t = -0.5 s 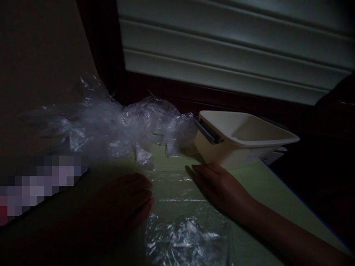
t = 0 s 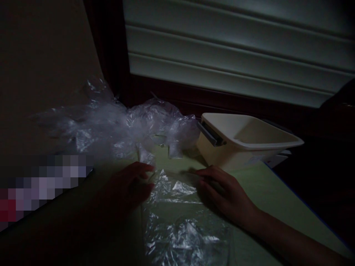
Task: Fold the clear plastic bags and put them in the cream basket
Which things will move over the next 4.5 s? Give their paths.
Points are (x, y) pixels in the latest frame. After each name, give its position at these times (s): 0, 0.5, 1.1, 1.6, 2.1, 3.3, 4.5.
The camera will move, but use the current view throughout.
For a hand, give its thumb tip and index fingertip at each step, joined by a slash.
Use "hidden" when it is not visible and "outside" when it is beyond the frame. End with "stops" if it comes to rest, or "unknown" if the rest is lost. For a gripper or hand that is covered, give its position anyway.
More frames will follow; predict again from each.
left hand: (149, 182)/(151, 172) (152, 180)/(151, 180) (147, 177)/(147, 184) (146, 180)/(148, 184) (142, 181)/(151, 185) (145, 189)/(147, 197) (136, 188)/(144, 197)
right hand: (202, 182)/(191, 176) (200, 187)/(194, 172) (200, 183)/(202, 188) (205, 185)/(202, 189) (205, 186)/(193, 187) (207, 182)/(192, 177) (199, 181)/(195, 183)

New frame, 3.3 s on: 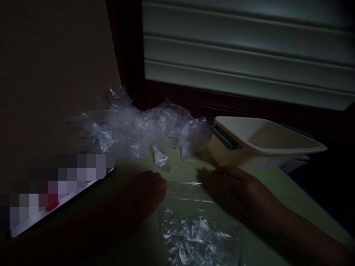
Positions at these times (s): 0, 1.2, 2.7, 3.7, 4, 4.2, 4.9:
clear plastic bag: (197, 225) (198, 226) (198, 224) (203, 232) (205, 232) (206, 231) (201, 233)
left hand: (161, 188)/(162, 196) (153, 186)/(159, 195) (165, 183)/(161, 192) (160, 209)/(169, 216) (170, 223)/(177, 216) (171, 223)/(179, 215) unknown
right hand: (222, 184)/(206, 179) (212, 183)/(209, 185) (219, 190)/(212, 179) (237, 205)/(222, 210) (229, 207)/(209, 199) (225, 212)/(206, 208) (184, 213)/(174, 205)

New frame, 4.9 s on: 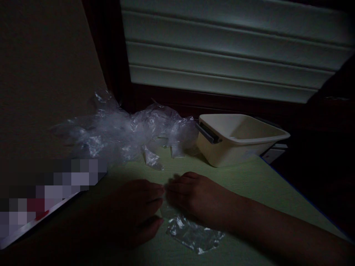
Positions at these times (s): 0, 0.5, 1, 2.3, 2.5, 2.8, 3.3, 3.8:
clear plastic bag: (191, 220) (195, 215) (193, 213) (185, 194) (184, 190) (184, 190) (184, 194) (185, 195)
right hand: (175, 206)/(167, 200) (232, 199)/(208, 192) (208, 190)/(207, 186) (206, 183)/(205, 175) (205, 187)/(202, 173) (206, 185)/(206, 186) (208, 187)/(205, 189) (211, 189)/(204, 187)

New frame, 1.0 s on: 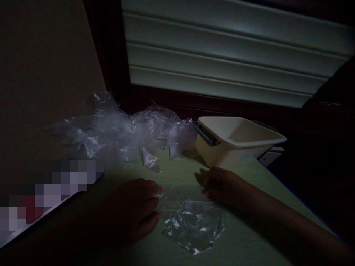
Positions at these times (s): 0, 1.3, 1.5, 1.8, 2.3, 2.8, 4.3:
clear plastic bag: (191, 216) (182, 196) (182, 193) (181, 192) (182, 197) stops
left hand: (156, 206)/(157, 211) (158, 184)/(153, 194) (158, 182)/(152, 192) (157, 185)/(156, 188) (155, 189)/(159, 185) (154, 186)/(158, 189) (164, 248)/(180, 205)
right hand: (206, 193)/(205, 189) (204, 185)/(203, 177) (203, 190)/(200, 175) (204, 187)/(203, 188) (205, 190)/(203, 191) (209, 191)/(202, 190) outside/(183, 205)

